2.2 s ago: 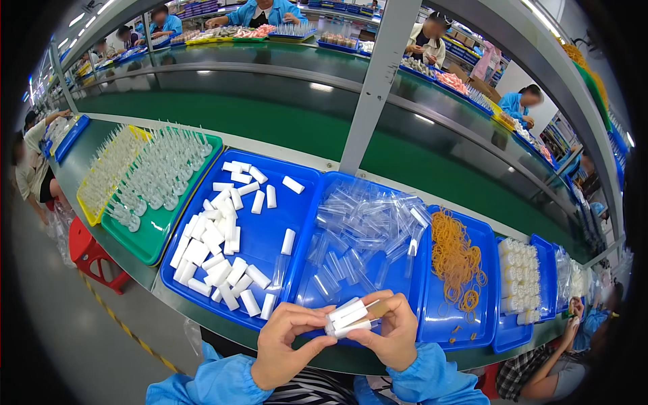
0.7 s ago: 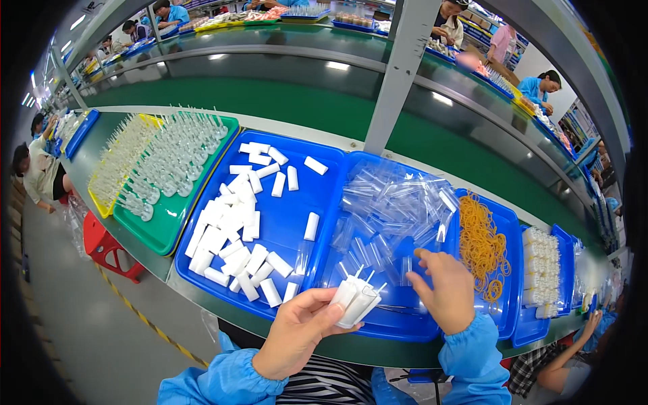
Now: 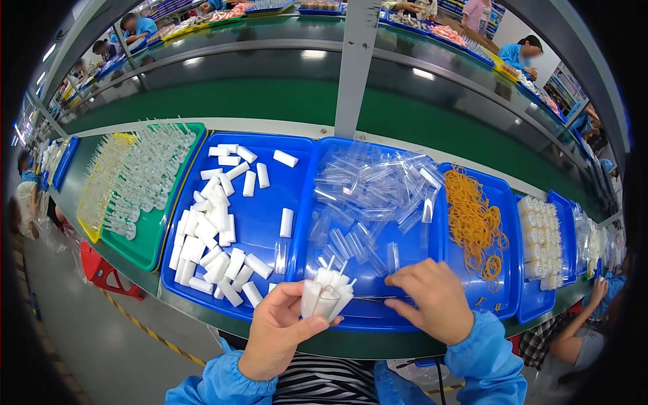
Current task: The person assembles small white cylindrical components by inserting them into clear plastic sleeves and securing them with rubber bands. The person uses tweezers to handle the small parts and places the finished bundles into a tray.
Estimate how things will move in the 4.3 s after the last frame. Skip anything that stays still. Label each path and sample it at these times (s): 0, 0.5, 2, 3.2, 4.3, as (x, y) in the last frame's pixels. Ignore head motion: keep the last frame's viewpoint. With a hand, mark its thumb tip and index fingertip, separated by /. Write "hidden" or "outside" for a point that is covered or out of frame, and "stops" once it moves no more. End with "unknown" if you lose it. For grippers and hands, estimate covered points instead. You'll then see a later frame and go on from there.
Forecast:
bundle of white cylinders on a pin base: (326, 296) (344, 310) (345, 310) (340, 299) (350, 307)
metal tweezers: (381, 298) (415, 262) (399, 275) (386, 312) (386, 312)
left hand: (327, 315)/(321, 289) (345, 331)/(338, 305) (345, 327)/(343, 307) (333, 318)/(333, 296) (345, 320)/(347, 305)
right hand: (396, 298)/(397, 282) (415, 280)/(413, 260) (376, 301)/(382, 279) (399, 262)/(402, 245) (360, 302)/(395, 285)

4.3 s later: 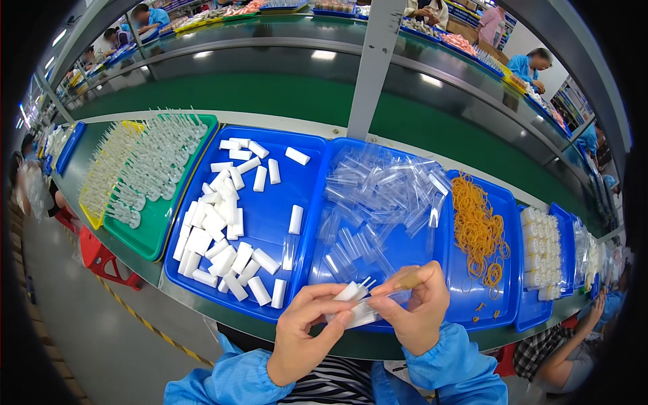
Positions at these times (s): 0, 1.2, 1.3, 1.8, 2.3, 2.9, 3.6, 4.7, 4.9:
bundle of white cylinders on a pin base: (355, 306) (358, 304) (364, 303) (354, 302) (342, 296) (352, 305) (347, 305) (371, 296) (373, 309)
clear plastic sleeve: (390, 298) (376, 304) (375, 309) hidden hidden hidden hidden hidden hidden
clear plastic sleeve: hidden hidden hidden hidden (387, 261) (392, 287) (376, 305) hidden hidden
left hand: (349, 318)/(352, 304) (346, 327)/(340, 310) (350, 332)/(341, 314) (345, 324)/(347, 298) (335, 313)/(336, 290) (348, 322)/(351, 300) (350, 317)/(351, 301) (367, 336)/(352, 286) (354, 318)/(351, 287)
right hand: (366, 301)/(400, 285) (365, 309)/(387, 284) (360, 319)/(380, 292) (379, 303)/(387, 280) (394, 274)/(397, 253) (385, 293)/(399, 260) (374, 314)/(384, 292) (356, 317)/(379, 256) (361, 328)/(385, 264)

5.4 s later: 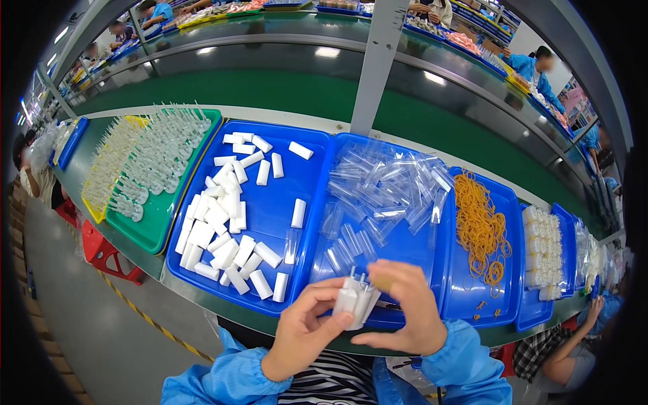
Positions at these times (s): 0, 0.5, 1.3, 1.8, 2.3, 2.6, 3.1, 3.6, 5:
bundle of white cylinders on a pin base: (355, 303) (338, 298) (342, 296) (339, 301) (340, 289) (349, 292) (361, 305) (333, 290) (350, 302)
clear plastic sleeve: hidden (386, 251) (370, 293) (356, 305) hidden hidden hidden hidden hidden
left hand: (349, 317)/(348, 294) (333, 315)/(333, 292) (338, 312)/(339, 292) (341, 312)/(342, 296) (338, 303)/(339, 277) (359, 320)/(349, 275) (348, 313)/(351, 291) (329, 306)/(327, 284) (351, 314)/(349, 300)
right hand: (360, 325)/(376, 278) (391, 267)/(394, 251) (378, 295)/(378, 280) (362, 313)/(371, 296) (356, 297)/(363, 264) (341, 306)/(367, 248) (349, 327)/(366, 276) (375, 281)/(377, 256) (365, 288)/(394, 277)

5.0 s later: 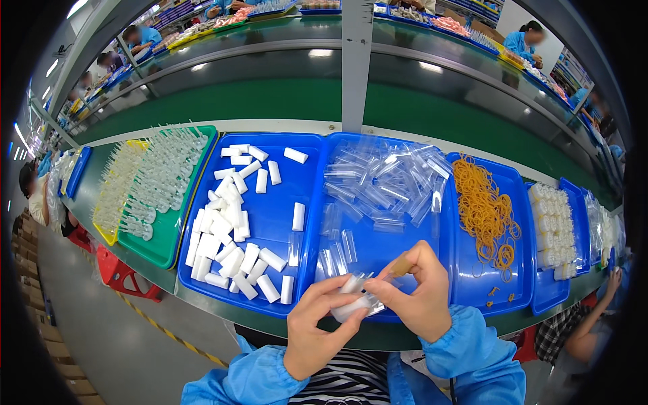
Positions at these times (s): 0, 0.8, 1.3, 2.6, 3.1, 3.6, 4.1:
bundle of white cylinders on a pin base: (354, 300) (351, 282) (364, 296) (359, 298) (351, 303) (343, 287) (379, 328)
clear plastic sleeve: (377, 295) (364, 279) hidden hidden hidden hidden hidden
orange rubber band: hidden hidden hidden hidden (500, 255) (390, 292) hidden
left hand: (357, 311)/(354, 297) (351, 306)/(346, 273) (344, 306)/(340, 270) (390, 318)/(383, 294) (382, 314)/(376, 295) (383, 295)/(368, 286) (396, 337)/(394, 316)
right hand: (367, 285)/(395, 271) (357, 298)/(376, 253) (357, 319)/(370, 267) (482, 239)/(491, 237) (508, 245)/(512, 242) (400, 295)/(399, 289) (373, 354)/(354, 302)

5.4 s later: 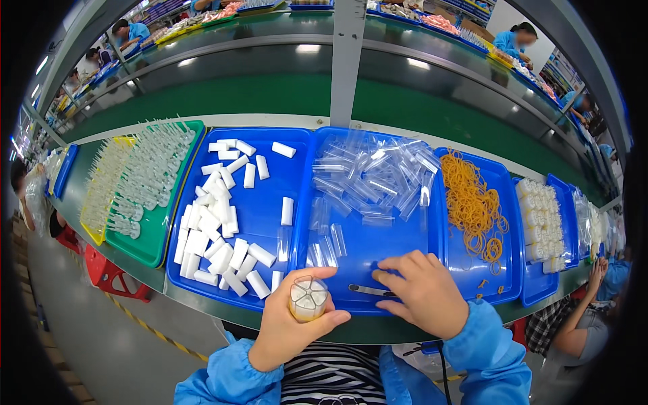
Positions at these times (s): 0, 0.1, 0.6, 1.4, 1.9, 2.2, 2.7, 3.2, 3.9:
bundle of white cylinders on a pin base: (309, 299) (316, 302) (341, 319) (351, 324) (350, 324) (349, 319) (355, 310) (350, 316) (348, 314)
metal tweezers: (377, 292) (377, 284) (401, 265) (392, 309) (399, 298) (403, 313) (423, 247) (438, 254) (424, 268)
orange rubber band: (307, 315) (314, 318) (334, 329) (343, 332) (344, 332) (343, 328) (351, 319) (347, 324) (345, 320)
left hand: (352, 314)/(329, 268) (352, 317)/(341, 287) (368, 336)/(360, 317) (378, 342)/(372, 329) (377, 341)/(370, 324) (375, 340)/(369, 318) (360, 330)/(356, 291) (365, 333)/(355, 287) (364, 331)/(359, 293)
right hand: (385, 304)/(382, 276) (391, 295)/(389, 278) (388, 281)/(391, 254) (372, 321)/(373, 309) (369, 317)/(368, 301) (371, 309)/(373, 292) (409, 257)/(408, 248) (428, 261)/(427, 248) (403, 279)/(407, 266)

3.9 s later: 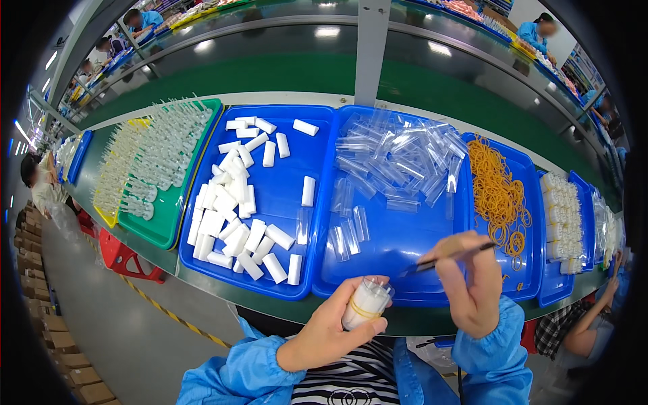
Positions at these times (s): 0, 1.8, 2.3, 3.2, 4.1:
bundle of white cylinders on a pin base: (367, 304) (396, 301) (389, 301) (463, 274) hidden
metal tweezers: (448, 258) hidden hidden hidden (422, 264)
orange rubber band: (363, 310) (396, 301) (388, 303) (464, 273) hidden
left hand: (383, 322)/(380, 281) (377, 334)/(376, 263) (377, 344)/(366, 259) (378, 312)/(384, 256) (322, 290)/(327, 269)
right hand: (428, 268)/(432, 255) (398, 332)/(408, 268) (394, 327)/(402, 272) (466, 290)/(479, 253) (566, 262)/(571, 252)

